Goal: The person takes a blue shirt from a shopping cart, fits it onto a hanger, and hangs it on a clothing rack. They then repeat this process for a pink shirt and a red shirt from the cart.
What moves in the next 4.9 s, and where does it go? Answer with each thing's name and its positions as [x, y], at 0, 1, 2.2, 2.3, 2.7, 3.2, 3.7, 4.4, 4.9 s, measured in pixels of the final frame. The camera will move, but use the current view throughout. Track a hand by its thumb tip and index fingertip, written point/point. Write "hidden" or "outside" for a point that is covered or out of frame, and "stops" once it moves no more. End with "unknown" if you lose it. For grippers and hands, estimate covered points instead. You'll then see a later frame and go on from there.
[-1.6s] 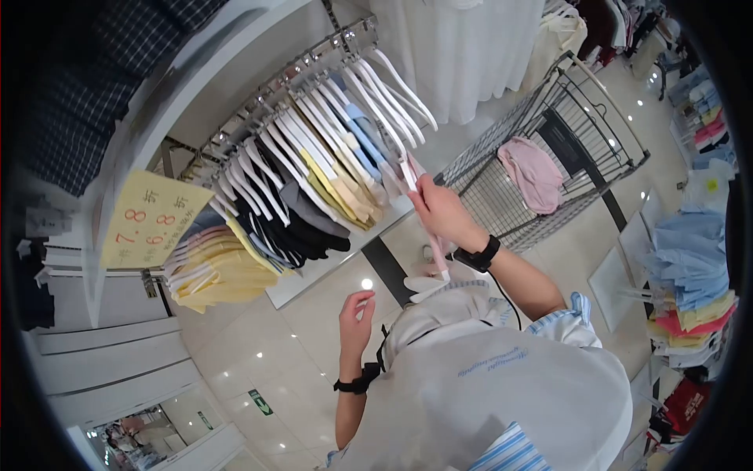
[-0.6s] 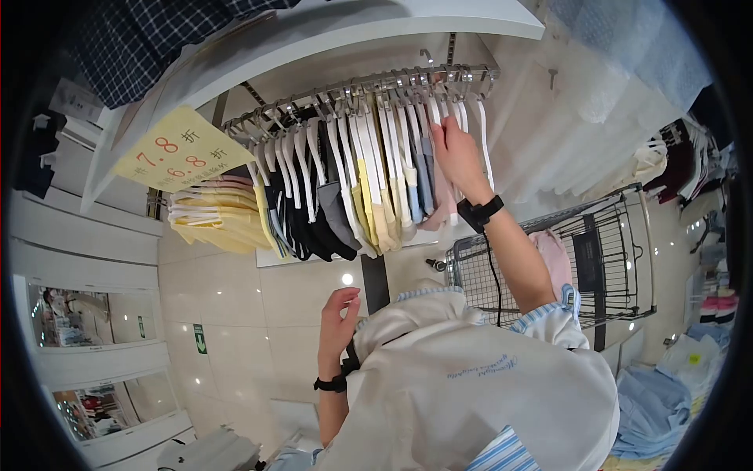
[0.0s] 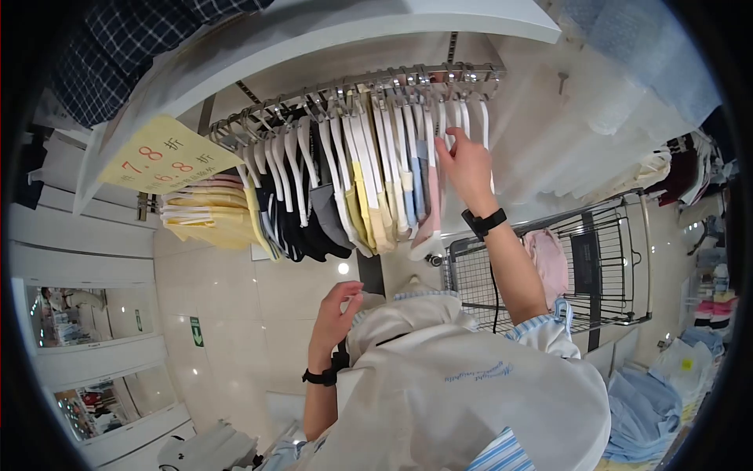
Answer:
white plastic hanger: [444, 127] [442, 135] [457, 447] [461, 447] [540, 410] [580, 313] [550, 311] [542, 331] [536, 319]
pale pink buttoned shirt with cream trim: [549, 261] [549, 261] [549, 261] [549, 261] [549, 261] [549, 261] [549, 261] [546, 267] [564, 283]
left hand: [359, 295]/[360, 287] [316, 266]/[324, 258] [426, 425]/[436, 411] [432, 429]/[441, 415] [475, 431]/[495, 405] [553, 363]/[555, 325] [552, 362]/[539, 341] [553, 377]/[533, 363] [525, 369]/[513, 344]
right hand: [439, 142]/[448, 134] [446, 151]/[457, 163] [442, 455]/[444, 455] [448, 458]/[450, 457] [515, 432]/[521, 430] [569, 357]/[571, 350] [556, 282]/[556, 280] [551, 277]/[550, 273] [589, 279]/[590, 270]

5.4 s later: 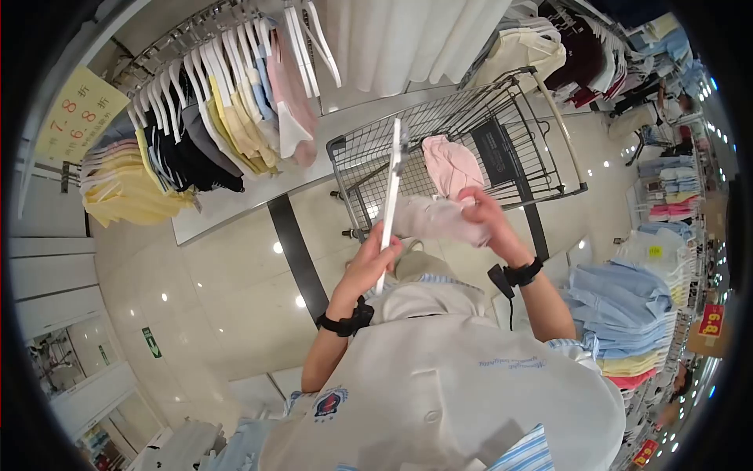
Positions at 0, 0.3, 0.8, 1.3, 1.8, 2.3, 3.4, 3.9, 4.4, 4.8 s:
white plastic hanger: [391, 200] [445, 209] [534, 220] [597, 178] [603, 147] [554, 171] [598, 163] [441, 232] [270, 382] [241, 350]
pale pink buttoned shirt with cream trim: [438, 220] [396, 238] [446, 251] [463, 217] [479, 213] [445, 257] [474, 215] [306, 326] [290, 363] [272, 349]
left hand: [394, 250]/[395, 222] [443, 284]/[432, 237] [425, 276]/[430, 247] [387, 230]/[380, 225] [423, 239]/[421, 228] [414, 237]/[459, 211] [419, 282]/[398, 251] [300, 364]/[285, 343] [314, 412]/[330, 412] [312, 424]/[301, 417]
right hand: [466, 209]/[459, 199] [412, 237]/[406, 226] [517, 308]/[495, 285] [599, 161]/[590, 161] [614, 121]/[605, 119] [537, 190]/[522, 180] [576, 178]/[571, 177] [412, 249]/[387, 215] [287, 396]/[267, 387] [248, 365]/[231, 347]

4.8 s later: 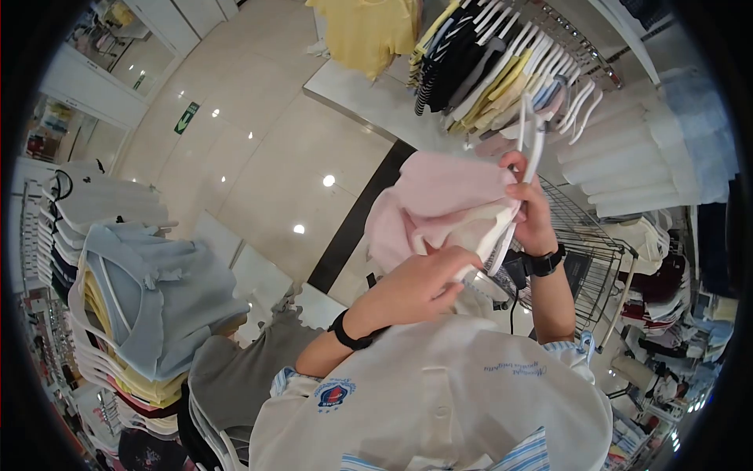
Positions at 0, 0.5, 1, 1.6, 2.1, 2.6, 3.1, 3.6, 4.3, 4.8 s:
white plastic hanger: [527, 177] [573, 109] [566, 109] [539, 52] [437, 6] [406, 62] [413, 78] [445, 110] [531, 188] [547, 186]
pale pink buttoned shirt with cream trim: [438, 210] [534, 150] [525, 114] [472, 47] outside [366, 23] [371, 45] [408, 76] [548, 216] [565, 233]
left hand: [460, 288]/[477, 269] [458, 217]/[454, 194] [435, 94]/[446, 98] [445, 44]/[443, 43] [402, 16]/[397, 13] [332, 36]/[342, 19] [324, 55]/[323, 52] [362, 78]/[356, 68] [502, 168]/[491, 161] [495, 183]/[492, 170]
right hand: [509, 188]/[500, 166] [561, 145]/[552, 127] [546, 144]/[541, 123] [567, 82]/[543, 69] [466, 28]/[448, 25] [437, 76]/[437, 69] [435, 89]/[436, 88] [472, 128]/[473, 128] [533, 201]/[533, 193] [560, 203]/[556, 195]

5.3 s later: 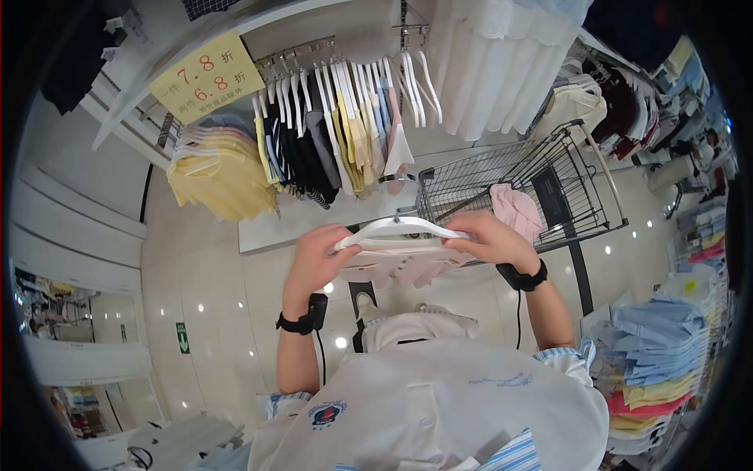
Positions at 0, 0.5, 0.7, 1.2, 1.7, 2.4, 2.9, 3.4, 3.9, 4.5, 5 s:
white plastic hanger: [400, 228] [504, 186] [499, 173] [429, 128] [399, 86] [395, 91] stops
pale pink buttoned shirt with cream trim: [400, 263] [467, 228] [475, 229] [423, 185] [408, 138] [406, 145] [413, 135] stops
left hand: [358, 248]/[350, 242] [306, 226]/[306, 205] [315, 232]/[316, 217] [312, 211]/[311, 199] [324, 188]/[320, 177] [340, 184]/[336, 174] [337, 190]/[331, 181] [333, 195]/[327, 188] stops
right hand: [448, 247]/[447, 238] [506, 225]/[508, 224] [491, 207]/[493, 207] [428, 139]/[433, 143] [402, 79]/[407, 82] [399, 83]/[406, 87] [412, 70]/[414, 63] [409, 54]/[413, 48] [405, 62]/[413, 60] [403, 57]/[421, 51] [412, 55]/[423, 52]

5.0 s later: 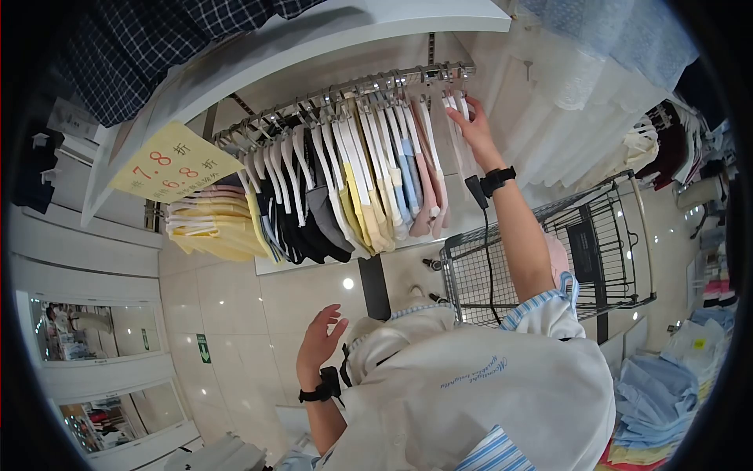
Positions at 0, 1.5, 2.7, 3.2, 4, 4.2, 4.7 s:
white plastic hanger: [453, 130] [445, 109] [504, 425] [511, 424] [570, 390] [568, 369] [506, 353]
left hand: [347, 322]/[339, 307] [344, 326]/[336, 311] [385, 400]/[391, 383] [442, 408]/[440, 390] [558, 396]/[570, 376] [570, 382]/[574, 368] [528, 354]/[518, 351]
right hand: [447, 108]/[462, 97] [446, 116]/[455, 120] [504, 442]/[510, 444] [515, 426]/[518, 427] [583, 400]/[586, 396] [581, 377]/[583, 372] [588, 273]/[586, 268]

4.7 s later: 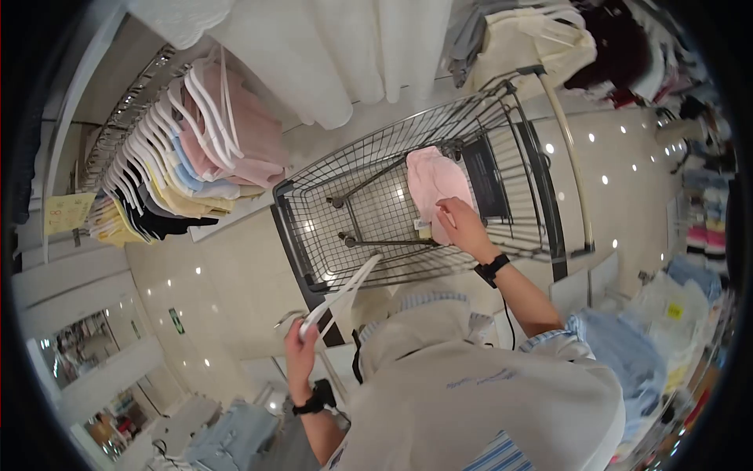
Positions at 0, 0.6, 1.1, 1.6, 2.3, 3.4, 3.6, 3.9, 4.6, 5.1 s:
white plastic hanger: [320, 316] [353, 343] [356, 327] [326, 359] [272, 437] [144, 356] [126, 332] [114, 331] [111, 302] [124, 309]
peach pink shirt: [438, 188] [438, 188] [435, 180] [429, 228] [288, 453] [160, 342] [145, 324] [131, 328] [160, 316] [154, 307]
left hand: [314, 325]/[312, 318] [345, 355]/[348, 357] [352, 338]/[354, 343] [325, 368]/[325, 367] [276, 443]/[278, 439] [165, 362]/[160, 363] [143, 341]/[142, 338] [131, 317]/[118, 297] [136, 300]/[137, 295] [110, 322]/[112, 315]
right hand: [441, 215]/[440, 208] [450, 209]/[455, 200] [443, 190]/[448, 185] [436, 237]/[437, 226] outside [150, 363]/[146, 361] [132, 342]/[128, 339] [116, 345]/[117, 338] [118, 347]/[121, 321] [142, 338]/[128, 318]

